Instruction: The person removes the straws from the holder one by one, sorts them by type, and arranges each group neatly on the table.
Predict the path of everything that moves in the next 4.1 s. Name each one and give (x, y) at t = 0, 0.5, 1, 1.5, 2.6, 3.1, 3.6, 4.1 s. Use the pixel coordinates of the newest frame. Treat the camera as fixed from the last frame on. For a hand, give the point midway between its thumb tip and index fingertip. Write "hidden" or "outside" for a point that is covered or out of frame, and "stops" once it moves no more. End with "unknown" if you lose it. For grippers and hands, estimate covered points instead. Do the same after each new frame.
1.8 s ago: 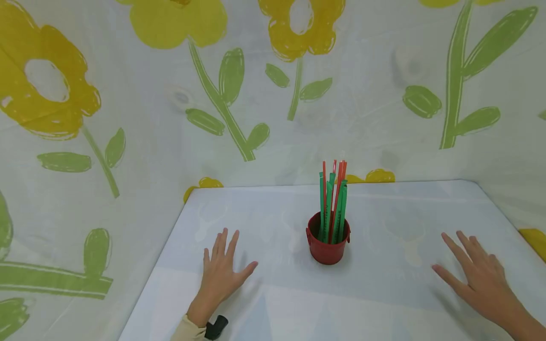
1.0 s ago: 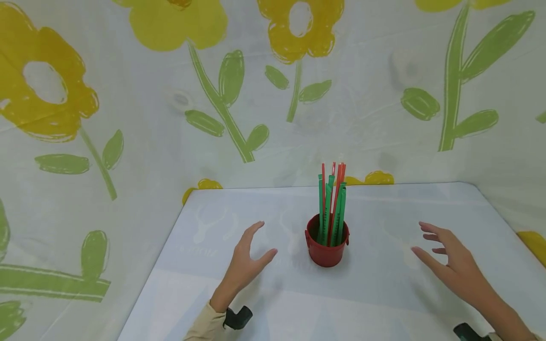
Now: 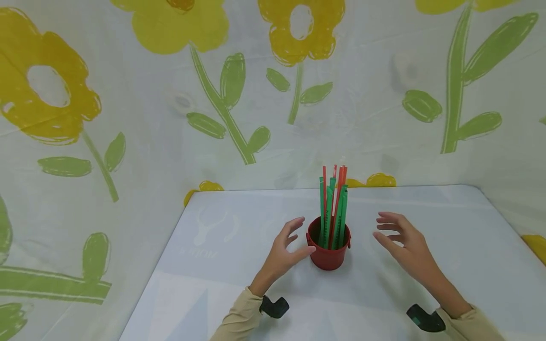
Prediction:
green wrapped straw: (343, 221) (343, 221) (343, 221) (340, 220) (349, 215) (356, 204) (367, 192) (374, 190)
left hand: (307, 233) (319, 233) stops
right hand: (375, 224) (357, 214) (345, 212) (342, 213) (351, 200) (363, 185) (377, 172) (385, 167)

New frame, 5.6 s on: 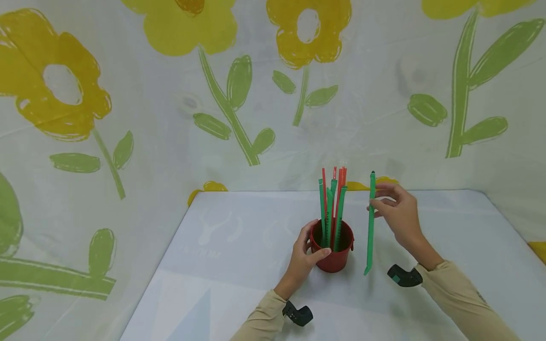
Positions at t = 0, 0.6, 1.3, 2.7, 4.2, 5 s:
green wrapped straw: (371, 224) (368, 234) (365, 244) (361, 260) stops
right hand: (373, 191) (367, 201) (362, 214) (357, 234) (358, 215) (355, 205)

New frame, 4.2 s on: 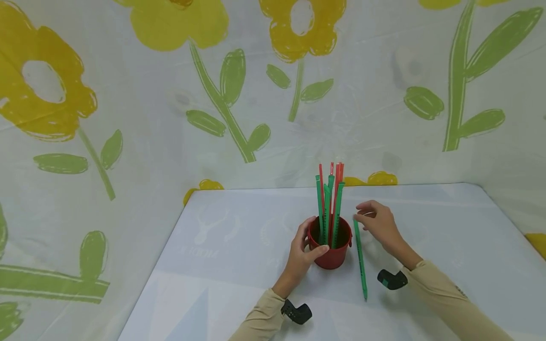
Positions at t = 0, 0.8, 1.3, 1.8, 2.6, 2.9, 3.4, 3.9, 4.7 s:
green wrapped straw: (337, 217) (337, 217) (337, 217) (337, 217) (336, 217) (337, 216) (340, 215) (343, 211) (355, 204)
right hand: (355, 211) (352, 201) (345, 201) (340, 201) (339, 201) (339, 201) (342, 200) (347, 194) (362, 182)

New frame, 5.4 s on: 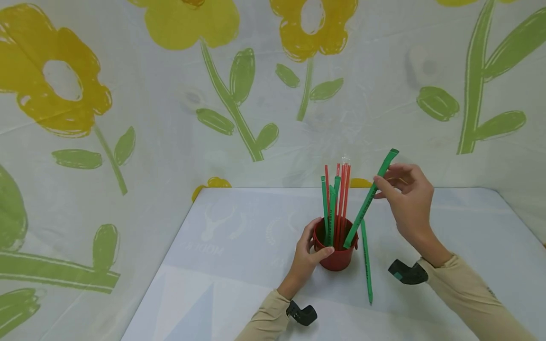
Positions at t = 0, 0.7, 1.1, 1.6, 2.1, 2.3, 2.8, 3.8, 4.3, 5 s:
green wrapped straw: (369, 199) (379, 203) (381, 211) (381, 218) (382, 228) (381, 233) (383, 241) (378, 251) (378, 254) (378, 257)
right hand: (381, 174) (392, 175) (391, 181) (390, 186) (386, 195) (383, 199) (382, 206) (375, 217) (376, 222) (371, 231)

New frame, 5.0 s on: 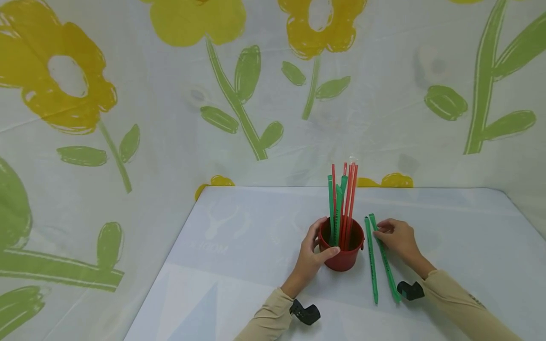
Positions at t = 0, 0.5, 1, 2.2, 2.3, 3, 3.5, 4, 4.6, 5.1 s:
right hand: (376, 231) (379, 233) (382, 228) (372, 206) (370, 206) (359, 208) (348, 208) (340, 212) (331, 218) (329, 218)

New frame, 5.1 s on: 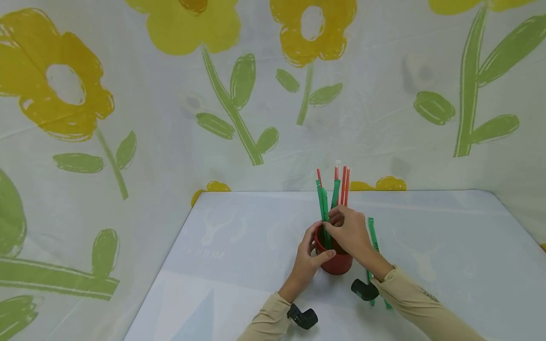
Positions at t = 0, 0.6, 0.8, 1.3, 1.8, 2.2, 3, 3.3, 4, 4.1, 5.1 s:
green wrapped straw: (327, 220) (326, 220) (326, 220) (331, 217) (340, 214) (345, 210) (365, 199) (373, 195) (384, 199) (385, 201) (393, 217)
right hand: (325, 221) (326, 222) (326, 222) (329, 217) (338, 209) (345, 202) (368, 190) (376, 187) (387, 188) (388, 189) (393, 202)

